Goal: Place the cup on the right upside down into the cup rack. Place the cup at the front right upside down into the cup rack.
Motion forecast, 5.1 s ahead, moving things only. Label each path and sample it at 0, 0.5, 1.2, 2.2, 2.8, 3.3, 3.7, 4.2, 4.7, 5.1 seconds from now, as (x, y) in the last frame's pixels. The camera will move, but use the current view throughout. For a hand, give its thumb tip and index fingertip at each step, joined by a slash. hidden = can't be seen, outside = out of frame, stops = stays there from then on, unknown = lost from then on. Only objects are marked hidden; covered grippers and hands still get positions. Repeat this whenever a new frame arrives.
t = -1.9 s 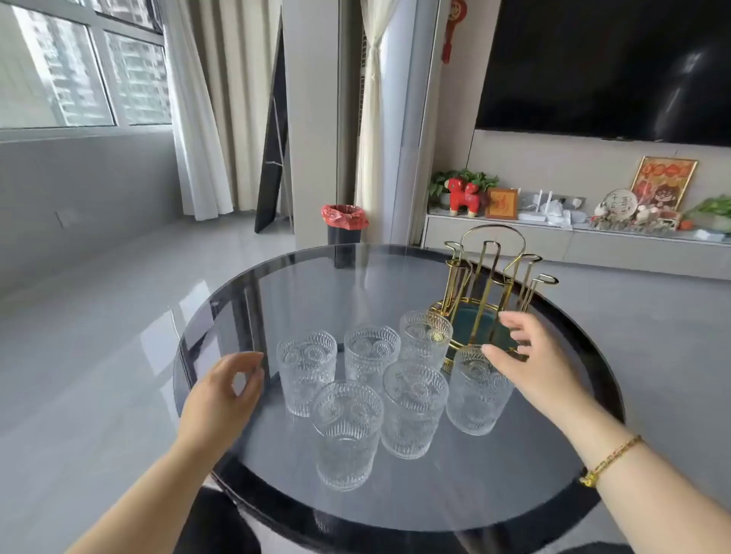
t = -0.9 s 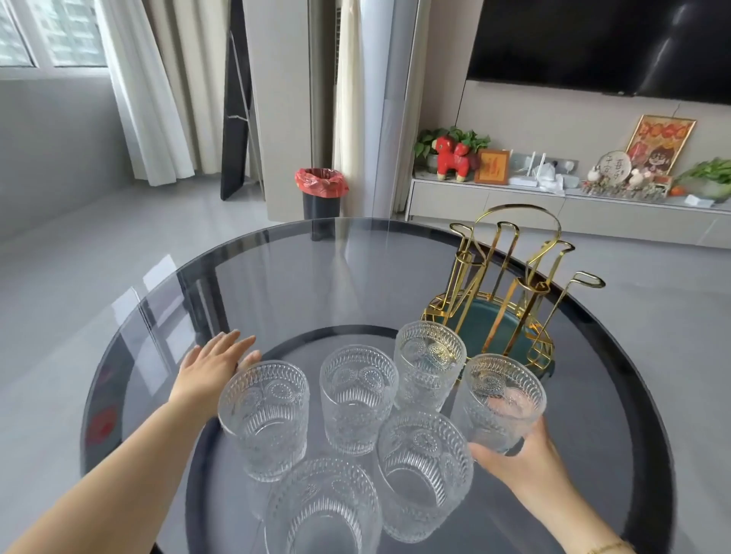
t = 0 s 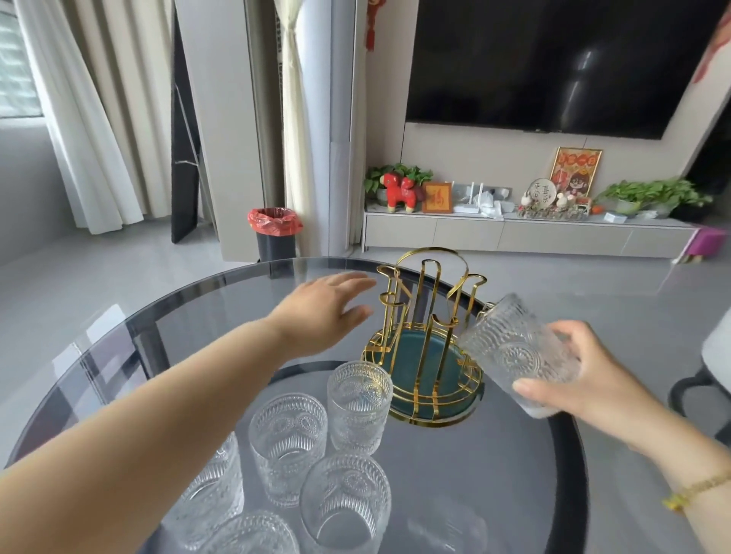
clear embossed glass cup: (521, 354) (542, 318) (472, 339) (477, 343) (478, 352) stops
clear embossed glass cup: (345, 506) (345, 506) (345, 506) (345, 506) (349, 511) (354, 504) (388, 481) (479, 386) (461, 335) (445, 300)
left hand: (372, 301)/(377, 269) (395, 331)/(398, 292) (384, 327)/(389, 291) (353, 325)/(355, 287) (163, 493)/(142, 430) (142, 529)/(118, 482) (117, 522)/(114, 484) (272, 316)/(276, 291) (373, 322)/(377, 287) (361, 310)/(377, 284)
right hand: (503, 385)/(531, 336) (532, 320)/(556, 268) (454, 333)/(463, 282) (442, 369)/(452, 318) outside/(364, 461) outside/(356, 489) (358, 549)/(385, 466) (465, 412)/(513, 382) (447, 324)/(478, 276) (424, 291)/(456, 246)

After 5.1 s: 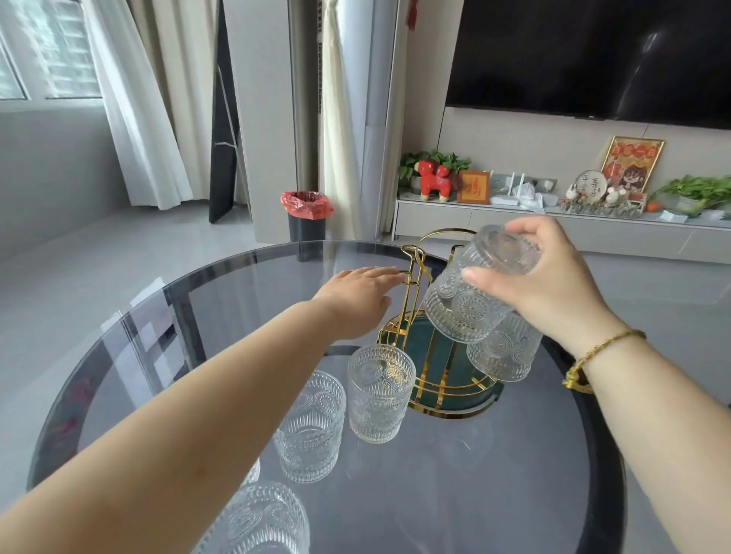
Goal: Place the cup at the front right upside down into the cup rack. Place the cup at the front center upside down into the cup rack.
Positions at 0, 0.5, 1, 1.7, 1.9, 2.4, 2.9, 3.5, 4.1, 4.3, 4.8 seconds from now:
clear embossed glass cup: (480, 284) (447, 328) stops
clear embossed glass cup: (257, 523) (257, 523) (257, 523) (257, 523) (257, 523) (276, 545) (287, 538) (512, 385) (588, 249) (558, 238) (518, 251)
left hand: (387, 292)/(405, 266) (384, 293)/(406, 266) (384, 297)/(405, 267) (303, 325)/(323, 292) (196, 373)/(217, 336) (153, 480)/(159, 433) (154, 476)/(163, 437) (275, 322)/(290, 292) (445, 311)/(426, 267) (450, 312)/(425, 267) (444, 312)/(425, 269)
right hand: (458, 272)/(496, 225) (419, 319)/(443, 268) (421, 314)/(437, 278) (387, 397)/(413, 343) (327, 504)/(349, 437) outside/(281, 493) outside/(273, 525) (487, 434)/(521, 357) (583, 237)/(634, 226) (551, 221)/(591, 203) (499, 240)/(524, 204)

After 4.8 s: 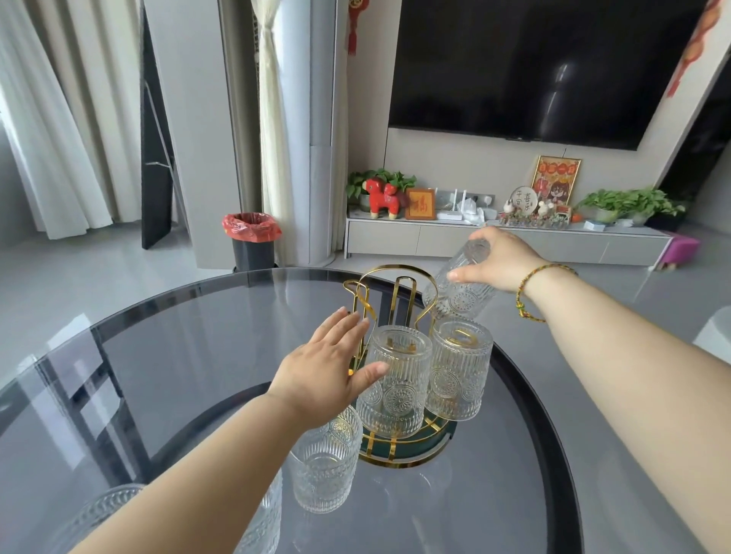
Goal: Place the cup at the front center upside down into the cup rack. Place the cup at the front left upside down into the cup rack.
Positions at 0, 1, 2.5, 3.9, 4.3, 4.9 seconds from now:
clear embossed glass cup: (463, 282) (445, 306) (452, 309) stops
clear embossed glass cup: (103, 514) (103, 514) (103, 514) outside (355, 487) (512, 260)
left hand: (389, 363)/(369, 309) (384, 359)/(371, 307) outside outside (195, 451)/(206, 411) (373, 347)/(371, 303)
right hand: (442, 274)/(465, 234) (420, 313)/(436, 281) outside outside outside/(375, 423) (493, 275)/(536, 234)

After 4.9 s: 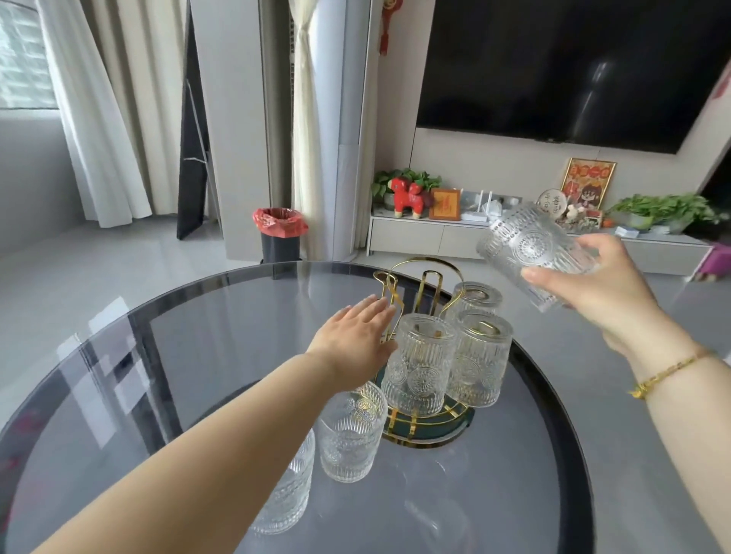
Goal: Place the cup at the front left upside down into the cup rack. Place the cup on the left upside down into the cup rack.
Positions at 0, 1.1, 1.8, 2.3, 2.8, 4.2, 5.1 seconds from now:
clear embossed glass cup: (535, 256) (450, 245) (427, 291) stops
clear embossed glass cup: (283, 485) (283, 485) (283, 485) (283, 485) (283, 485) (279, 451) (445, 221)
left hand: (398, 333)/(397, 293) (384, 325)/(395, 292) (381, 326)/(393, 294) (381, 327)/(390, 295) (257, 371)/(265, 333) (173, 510)/(184, 467) (363, 335)/(367, 300)
right hand: (516, 270)/(560, 233) (432, 243)/(448, 215) (408, 297)/(418, 272) (423, 277)/(435, 251) (414, 358)/(419, 339) (232, 511)/(293, 443) (430, 242)/(475, 201)

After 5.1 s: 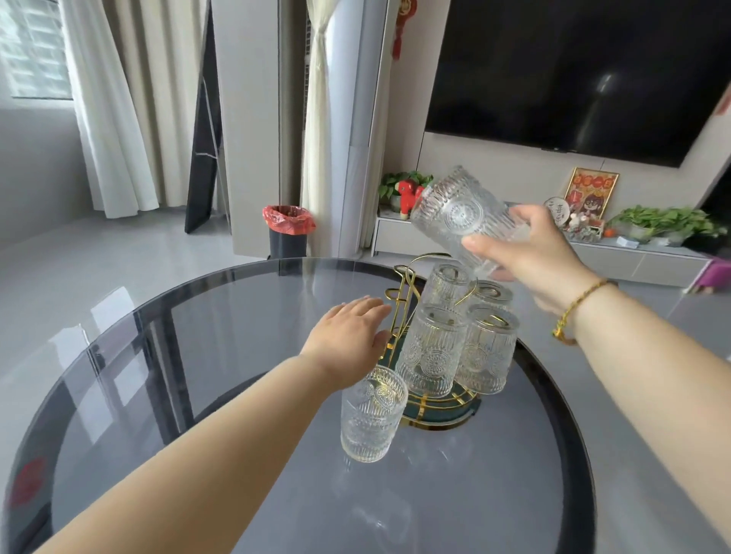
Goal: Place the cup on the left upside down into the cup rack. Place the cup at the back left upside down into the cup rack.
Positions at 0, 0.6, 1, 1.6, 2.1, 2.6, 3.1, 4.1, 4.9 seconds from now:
clear embossed glass cup: (468, 220) (422, 223) (404, 250) (394, 285) (397, 294) (384, 299) stops
clear embossed glass cup: (372, 414) (372, 414) (372, 414) (372, 414) (372, 414) (372, 414) (372, 411) (353, 414) (405, 248)
left hand: (388, 322)/(391, 291) (394, 315)/(400, 286) (390, 313)/(402, 286) (386, 316)/(401, 285) (380, 318)/(399, 284) (312, 390)/(318, 354) (281, 451)/(279, 414) (282, 452)/(280, 417) (283, 445)/(280, 414)
right hand: (458, 238)/(497, 203) (407, 217)/(432, 190) (391, 245)/(409, 219) (384, 285)/(394, 260) (378, 272)/(396, 248) (417, 329)/(428, 308) (348, 458)/(388, 408) (336, 455)/(365, 404) (392, 236)/(411, 195)

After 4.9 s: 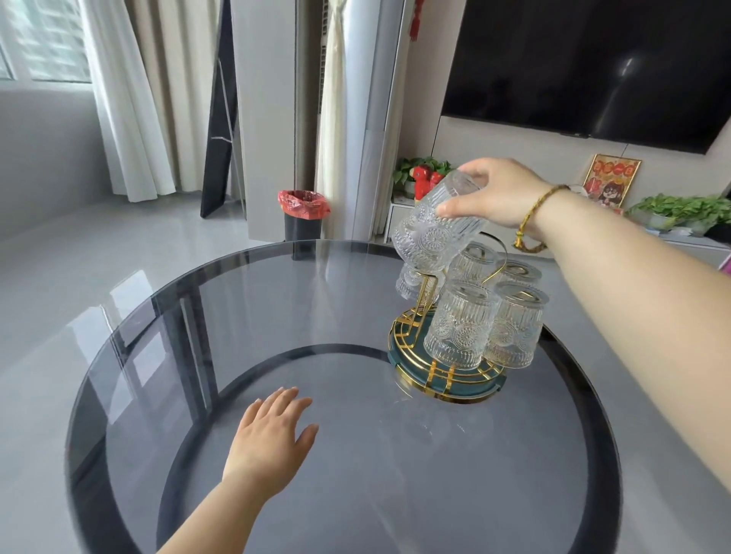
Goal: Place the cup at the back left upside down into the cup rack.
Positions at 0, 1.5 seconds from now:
clear embossed glass cup: (440, 222) (411, 295)
right hand: (430, 208)/(446, 169) (396, 278)/(410, 253)

